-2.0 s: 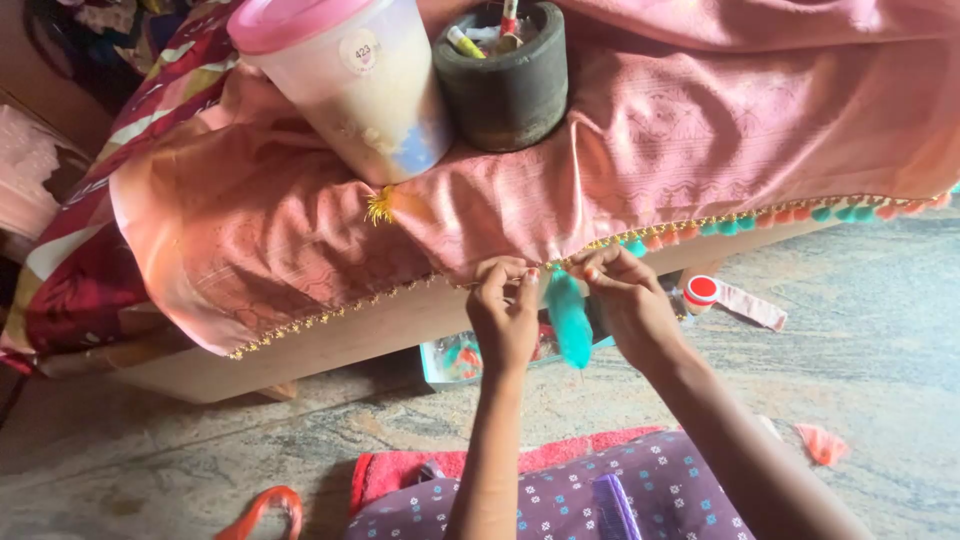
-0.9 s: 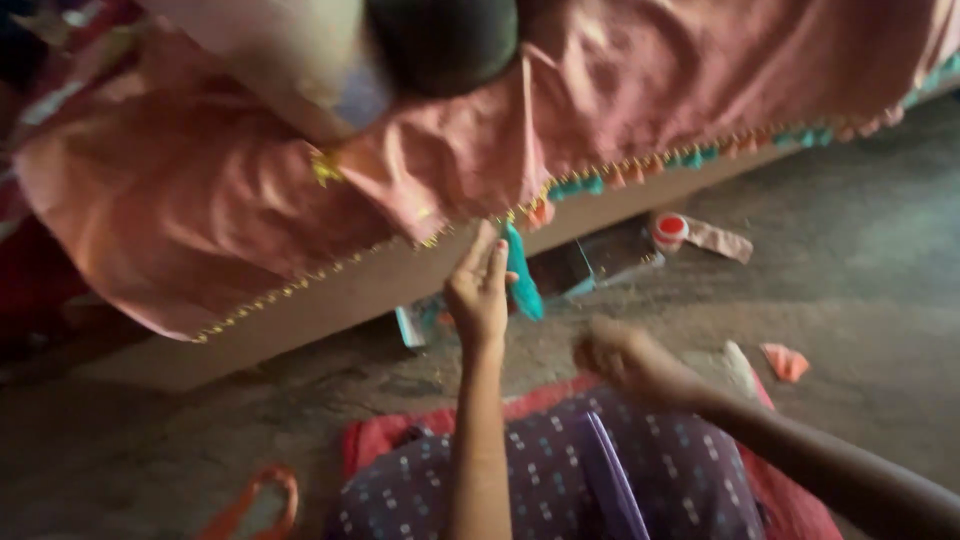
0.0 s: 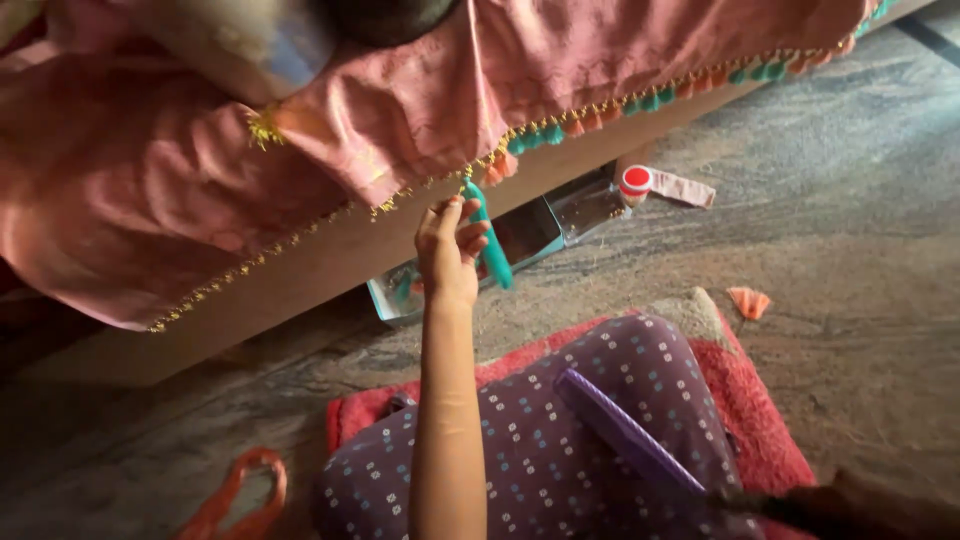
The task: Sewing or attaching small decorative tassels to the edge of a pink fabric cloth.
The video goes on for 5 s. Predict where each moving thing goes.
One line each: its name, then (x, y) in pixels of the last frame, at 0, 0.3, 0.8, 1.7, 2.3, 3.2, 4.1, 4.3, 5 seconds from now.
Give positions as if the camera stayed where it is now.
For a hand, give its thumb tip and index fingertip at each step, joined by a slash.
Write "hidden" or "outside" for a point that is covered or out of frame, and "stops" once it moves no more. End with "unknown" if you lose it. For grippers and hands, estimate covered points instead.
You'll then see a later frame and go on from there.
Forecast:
teal thread bundle: (490, 240) (487, 240) (492, 245) (498, 238) (484, 231) (484, 239) (469, 275) (464, 286) (533, 325)
large dark scissors: hidden (657, 337) (592, 276) (654, 245) (626, 193) (570, 191) hidden hidden hidden
pink cloth with tasseled edge: (450, 98) (445, 80) (438, 44) (446, 67) (404, 61) (392, 70) (398, 61) stops
left hand: (453, 202)/(457, 200) (461, 215)/(464, 211) (465, 213)/(467, 211) (485, 198)/(496, 199) (482, 209)/(499, 205) (491, 218)/(505, 214) (450, 247)/(465, 242) (446, 245)/(462, 239) (405, 255)/(419, 251)

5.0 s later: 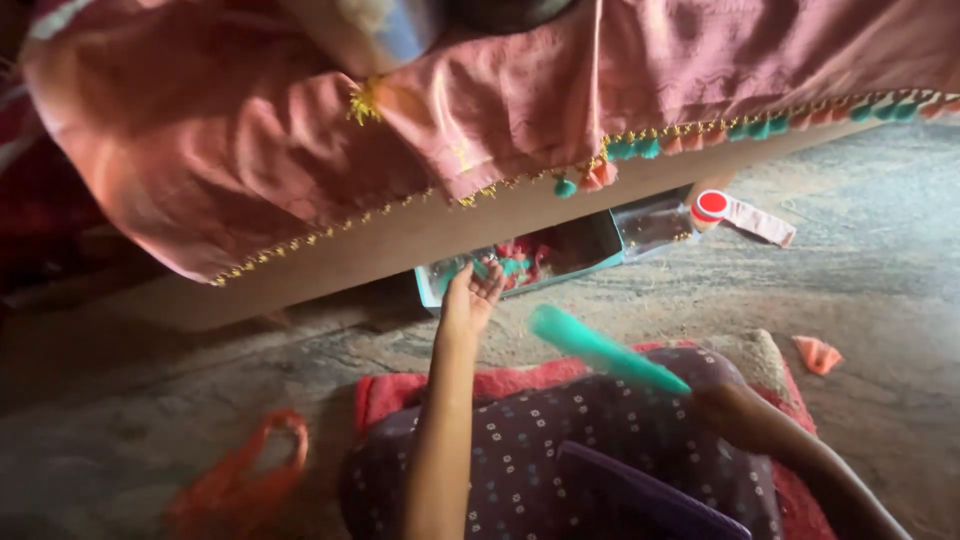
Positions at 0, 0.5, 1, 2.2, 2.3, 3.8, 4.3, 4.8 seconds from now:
teal thread bundle: (606, 353) (665, 380) (664, 388) (659, 391) (665, 404) stops
pink cloth with tasseled edge: (562, 90) (562, 90) (562, 90) (547, 96) (549, 102) (578, 106) (588, 105) (558, 112)
left hand: (469, 262)/(483, 260) (462, 269)/(459, 268) (517, 201)/(525, 186) (537, 207)/(544, 187) (502, 193)/(518, 189) (485, 187)/(584, 165) (498, 185)/(576, 176) (473, 227)/(499, 216)
right hand: (690, 407)/(693, 412) (723, 442)/(728, 447) (713, 439)/(717, 440) (715, 457)/(718, 457) (728, 414)/(730, 410) unknown

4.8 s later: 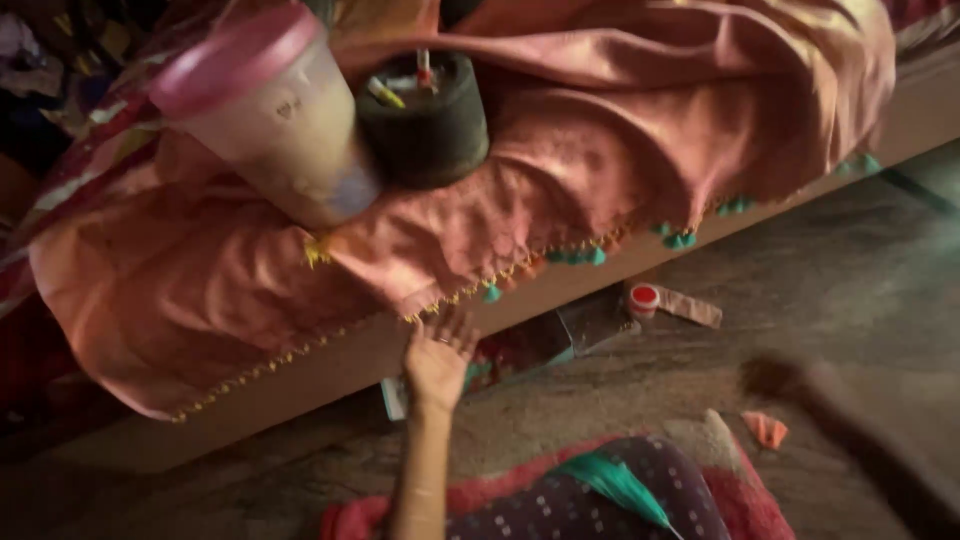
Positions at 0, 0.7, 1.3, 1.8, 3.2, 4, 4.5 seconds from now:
teal thread bundle: (615, 484) (615, 484) (560, 465) (545, 422) (479, 350) (483, 348) (471, 343)
pink cloth with tasseled edge: (495, 210) (495, 210) (487, 213) (474, 208) (473, 221) (471, 216) (472, 210)
left hand: (418, 319)/(443, 305) (443, 303)/(443, 294) (479, 288)/(480, 284) (475, 294)/(476, 289) (483, 308)/(483, 301) (481, 291)/(481, 273) (467, 279)/(482, 268)
right hand: (771, 383)/(752, 371) (683, 538)/(668, 517) (601, 472)/(594, 466) (542, 370)/(531, 357) (494, 291)/(490, 277) (472, 276)/(473, 265) (469, 258)/(466, 251)

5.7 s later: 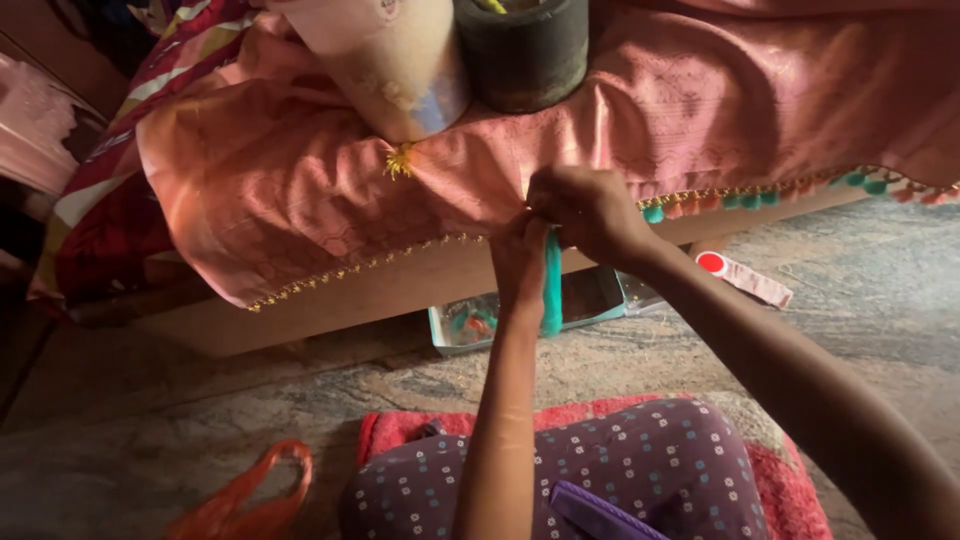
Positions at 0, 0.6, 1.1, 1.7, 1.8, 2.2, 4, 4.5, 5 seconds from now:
teal thread bundle: (552, 282) (543, 272) (544, 267) (540, 263) (539, 258) (545, 254) (547, 172) (550, 159) (552, 154)
left hand: (541, 217)/(558, 213) (535, 219)/(550, 197) (539, 215)/(556, 214) (536, 203)/(553, 213) (537, 202)/(555, 211) (543, 210)/(559, 211) (544, 233)/(561, 226) stops
right hand: (538, 198)/(536, 197) (532, 186)/(533, 180) (535, 169)/(540, 160) (538, 167)/(540, 154) (542, 165)/(544, 152) (548, 149)/(548, 131) (562, 4)/(553, 14) unknown

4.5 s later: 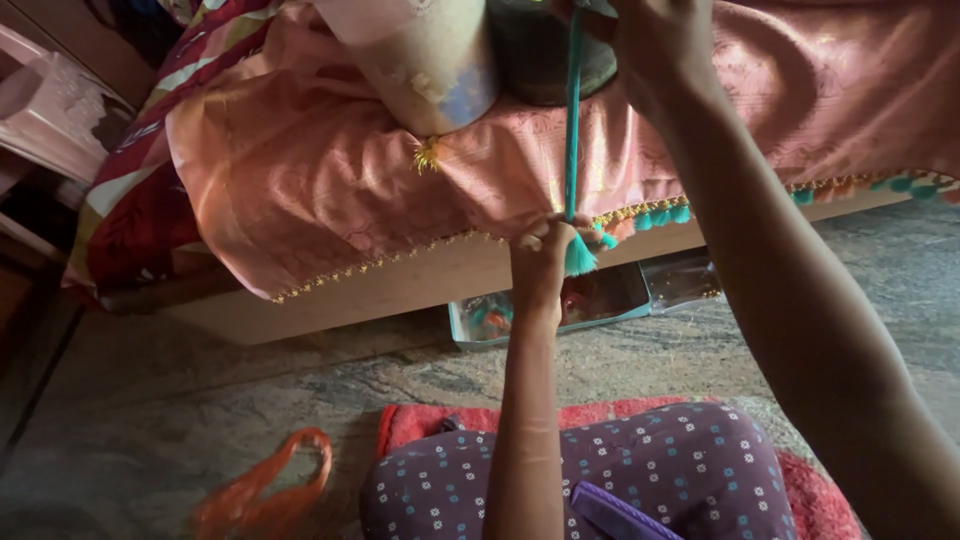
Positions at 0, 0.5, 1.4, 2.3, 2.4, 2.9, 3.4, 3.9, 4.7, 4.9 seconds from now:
teal thread bundle: (571, 150) (574, 144) (623, 330) (613, 324) (607, 329) (590, 298) (591, 268) (588, 285) (574, 258) (584, 311)
pink cloth with tasseled edge: (593, 147) (595, 149) (617, 157) (622, 149) (623, 152) (619, 152) (609, 161) stops
left hand: (569, 228)/(587, 220) (569, 230)/(587, 223) (588, 251)/(575, 256) (577, 259)/(566, 271) (579, 255)/(570, 268) (580, 261)/(577, 267) (575, 244)/(587, 246) (578, 242)/(593, 244) (583, 263)/(593, 265) (577, 268)/(585, 269)

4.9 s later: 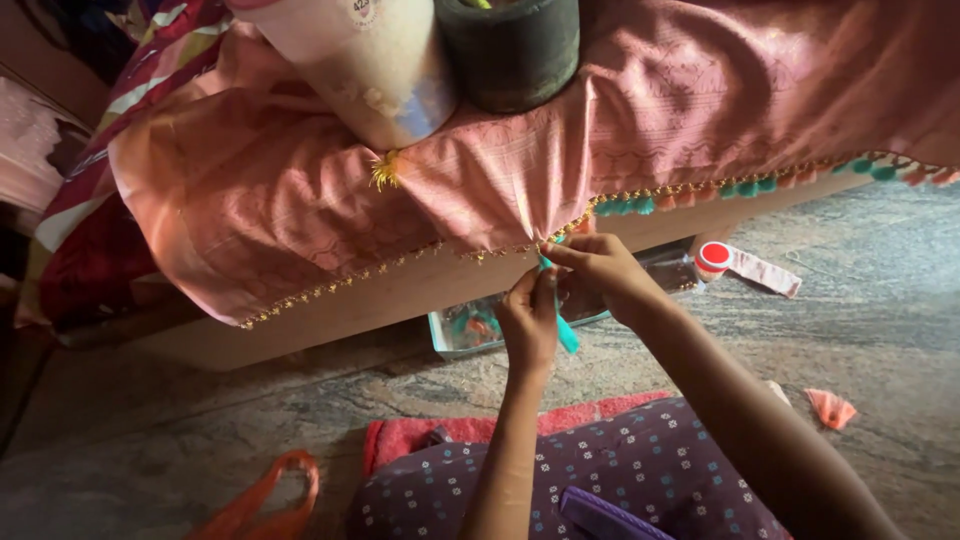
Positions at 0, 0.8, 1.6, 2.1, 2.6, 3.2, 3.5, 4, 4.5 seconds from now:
teal thread bundle: (559, 312) (583, 314) (566, 326) (563, 323) (567, 284) (557, 290) (564, 303) (569, 291) (568, 294)
purple comb: (612, 517) (612, 517) (612, 517) (612, 517) (612, 517) (687, 307) (683, 290) (684, 290) (704, 355)
left hand: (550, 270)/(558, 270) (545, 258)/(569, 251) (553, 278)/(563, 271) (553, 275)/(562, 267) (557, 249)/(568, 254) (546, 247)/(556, 246) (553, 247)/(562, 246) stops
right hand: (550, 246)/(540, 258) (586, 283)/(560, 301) (577, 359)/(571, 373) (553, 260)/(547, 267) (594, 332)/(591, 290) (641, 308)/(609, 288) (633, 286)/(609, 283) (630, 298)/(600, 291) (649, 308)/(631, 285)

